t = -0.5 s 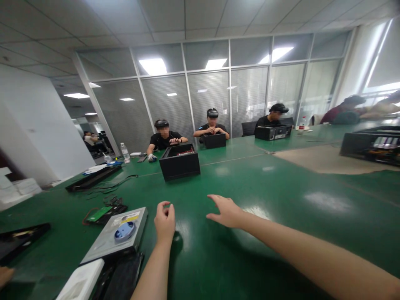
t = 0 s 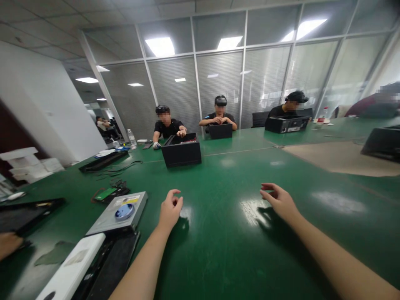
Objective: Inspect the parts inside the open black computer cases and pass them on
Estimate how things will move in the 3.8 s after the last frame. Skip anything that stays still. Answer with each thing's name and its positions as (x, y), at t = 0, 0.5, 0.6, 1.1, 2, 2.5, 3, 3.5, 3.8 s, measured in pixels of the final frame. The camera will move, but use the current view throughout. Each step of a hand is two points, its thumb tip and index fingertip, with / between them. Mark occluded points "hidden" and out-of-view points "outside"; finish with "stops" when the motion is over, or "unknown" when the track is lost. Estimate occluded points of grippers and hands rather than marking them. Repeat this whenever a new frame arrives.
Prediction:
open black computer case with red card: (221, 131) (221, 131) (221, 131) (221, 131) (221, 131) (257, 185) (275, 244) (299, 263) (299, 263)
left hand: (182, 198)/(180, 193) (188, 201)/(187, 195) (189, 201)/(189, 195) (190, 200)/(189, 196) (190, 199)/(189, 196) (186, 195)/(184, 193) (186, 196)/(185, 193) (188, 196)/(186, 195) (189, 197)/(187, 196)
right hand: (260, 191)/(260, 187) (255, 195)/(256, 190) (255, 196)/(255, 191) (254, 195)/(253, 192) (252, 199)/(250, 193) (247, 190)/(249, 171) outside/(261, 228) (262, 218)/(249, 195) (262, 202)/(252, 191)

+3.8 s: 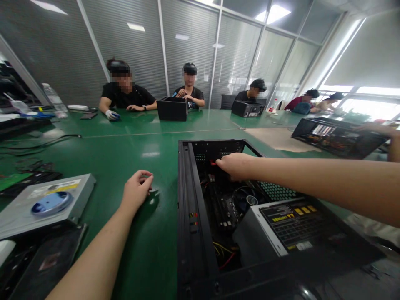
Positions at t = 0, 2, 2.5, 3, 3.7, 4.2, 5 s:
open black computer case with red card: (172, 109) (172, 109) (172, 109) (172, 109) (172, 109) (172, 109) (247, 143)
open black computer case with red card: (259, 221) (144, 114) (146, 100) stops
left hand: (155, 177)/(153, 177) (108, 174)/(111, 173) (122, 172)/(122, 171) (145, 181)/(141, 181) (147, 185)/(142, 185) stops
right hand: (231, 175)/(223, 166) (153, 152)/(171, 139) (190, 185)/(192, 163) (238, 158)/(238, 151) (231, 165)/(228, 160) (227, 169)/(225, 164) (231, 139)/(240, 123)

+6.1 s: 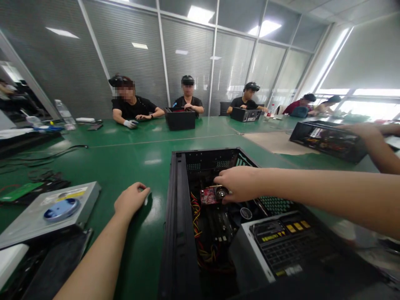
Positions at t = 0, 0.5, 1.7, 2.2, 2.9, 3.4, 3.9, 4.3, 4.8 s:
open black computer case with red card: (250, 229) (250, 229) (250, 229) (250, 229) (153, 136) (137, 117) stops
left hand: (150, 188)/(146, 191) (151, 189)/(147, 191) (151, 188)/(146, 191) (149, 188)/(146, 191) (110, 181)/(109, 180) (127, 178)/(126, 179) (140, 183)/(138, 180) (150, 189)/(143, 178) (152, 189)/(144, 179)
right hand: (226, 203)/(218, 185) (221, 180)/(214, 177) (218, 174)/(215, 173) unknown

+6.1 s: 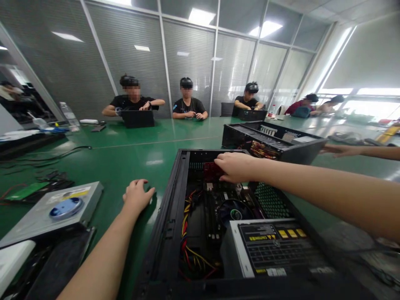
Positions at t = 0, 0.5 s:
right hand: (222, 179)/(218, 167) (222, 166)/(215, 160)

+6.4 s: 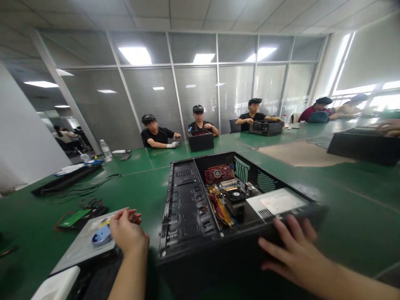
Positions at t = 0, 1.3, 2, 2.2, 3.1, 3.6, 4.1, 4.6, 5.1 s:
open black computer case with wide drive cage: (228, 212) (165, 148) stops
open black computer case with blue fan: (362, 146) (362, 146) (362, 146) (362, 146) (362, 146) (362, 146) (362, 146) (362, 146) (285, 155)
left hand: (129, 210)/(126, 210) (173, 206)/(169, 204) (172, 211)/(169, 208) (173, 215)/(169, 211) (174, 218)/(170, 216) (173, 216)/(169, 215) (174, 216)/(170, 215) (177, 218)/(172, 215) (181, 218)/(175, 215)
right hand: (268, 254)/(257, 242) (251, 183)/(248, 180) (249, 186)/(245, 187) (249, 187)/(246, 187) (247, 190)/(244, 189) (245, 190)/(241, 190) (242, 192)/(240, 190) (244, 190)/(243, 185) (252, 154)/(259, 150)

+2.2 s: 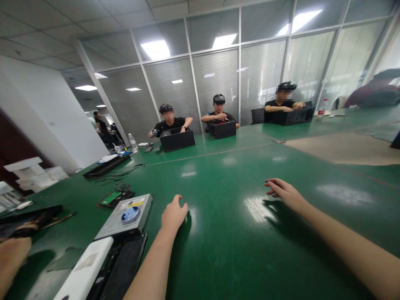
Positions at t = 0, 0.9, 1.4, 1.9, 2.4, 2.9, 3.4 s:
open black computer case with blue fan: outside outside outside outside outside (323, 149) (313, 166)
left hand: (187, 204)/(184, 200) (188, 207)/(184, 205) (187, 206)/(184, 204) (188, 205)/(184, 205) (191, 208)/(186, 205) (194, 208)/(189, 205) (195, 204)/(189, 203)
right hand: (269, 183)/(266, 183) (267, 187)/(263, 186) (264, 187)/(260, 186) (261, 189)/(258, 186) (264, 187)/(262, 181) (276, 147)/(285, 142) (263, 167)/(270, 166)

